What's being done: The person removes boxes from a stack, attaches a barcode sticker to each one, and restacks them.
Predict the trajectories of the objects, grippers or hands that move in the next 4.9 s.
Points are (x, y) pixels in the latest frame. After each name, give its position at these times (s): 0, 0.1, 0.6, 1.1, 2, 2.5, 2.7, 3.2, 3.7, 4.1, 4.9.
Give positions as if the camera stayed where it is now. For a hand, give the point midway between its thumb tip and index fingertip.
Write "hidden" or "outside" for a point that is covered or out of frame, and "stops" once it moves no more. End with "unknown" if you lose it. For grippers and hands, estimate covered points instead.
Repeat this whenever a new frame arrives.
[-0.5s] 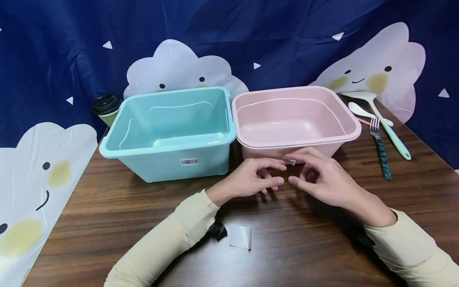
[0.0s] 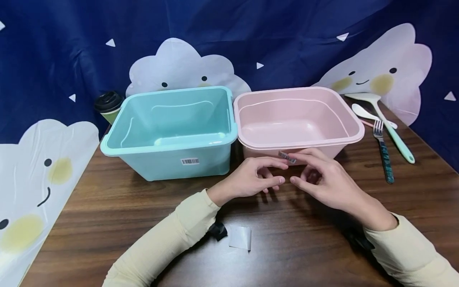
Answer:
left hand: (291, 174) (291, 175) (292, 173) (291, 171) (290, 169) (291, 169) (292, 167) (291, 168) (292, 167) (291, 167) (288, 166)

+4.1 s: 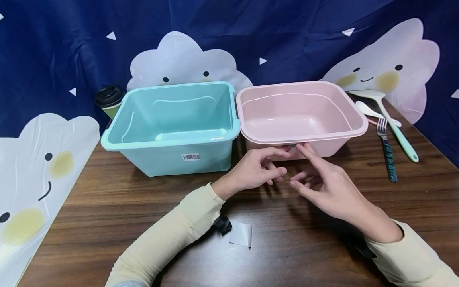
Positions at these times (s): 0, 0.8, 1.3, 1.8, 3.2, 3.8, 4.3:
left hand: (294, 164) (290, 163) (280, 175) (239, 160) (202, 124) (289, 148) (280, 143)
right hand: (300, 165) (302, 165) (301, 178) (296, 181) (317, 113) (352, 88) (351, 94)

